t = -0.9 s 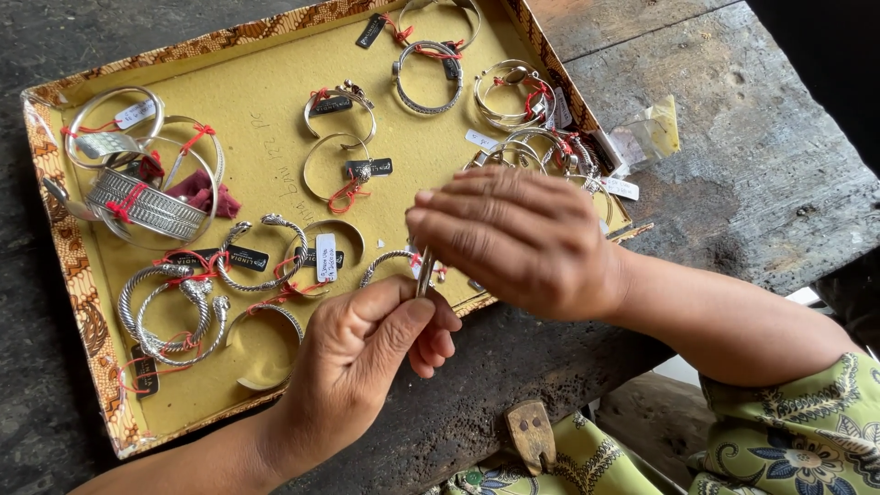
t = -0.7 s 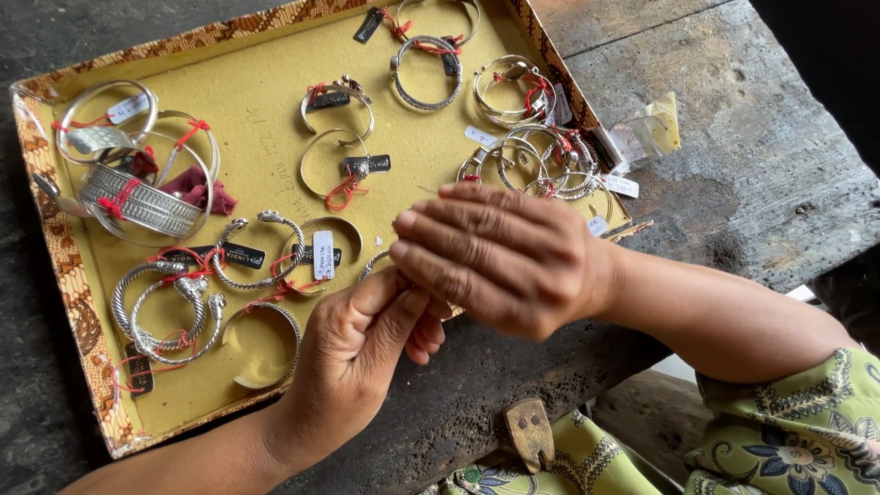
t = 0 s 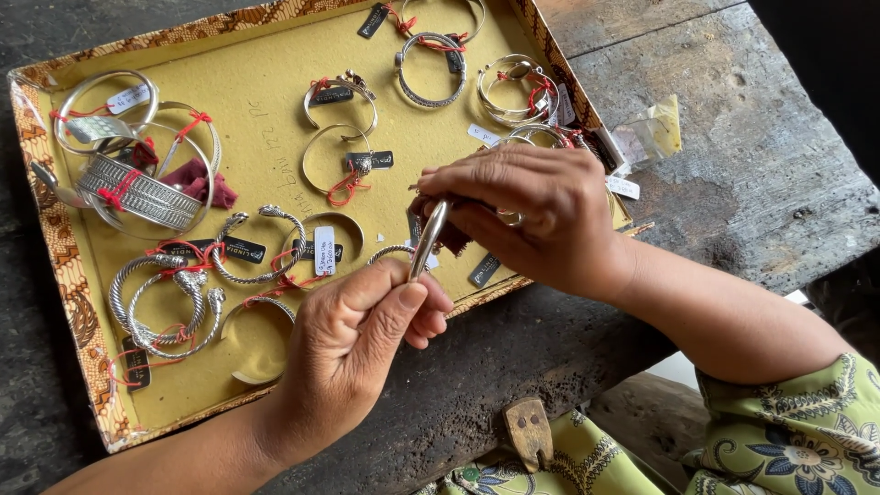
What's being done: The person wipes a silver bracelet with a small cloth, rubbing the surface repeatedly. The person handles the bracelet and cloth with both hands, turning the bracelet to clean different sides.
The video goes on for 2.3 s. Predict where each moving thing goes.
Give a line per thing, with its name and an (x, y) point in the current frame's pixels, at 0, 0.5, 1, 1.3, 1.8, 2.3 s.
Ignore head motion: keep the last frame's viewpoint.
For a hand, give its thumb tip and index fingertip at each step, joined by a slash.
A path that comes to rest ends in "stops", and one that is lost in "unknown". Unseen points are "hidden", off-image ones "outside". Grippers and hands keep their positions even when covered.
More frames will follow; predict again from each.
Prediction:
smooth silver bracelet: (429, 238) (430, 263) (436, 234) (428, 239) (451, 294) (449, 220)
small maroon cloth: (451, 234) (452, 236) (453, 238) (452, 240) (489, 300) (503, 236)
left hand: (415, 287)/(442, 319) (420, 292)/(438, 310) (425, 300)/(448, 314) (418, 284)/(444, 315) (435, 296)/(449, 340) (458, 309)/(440, 207)
right hand: (440, 204)/(425, 184) (423, 247)/(412, 218) (436, 203)/(404, 199) (435, 217)/(423, 195) (468, 292)/(451, 293) (489, 232)/(465, 214)

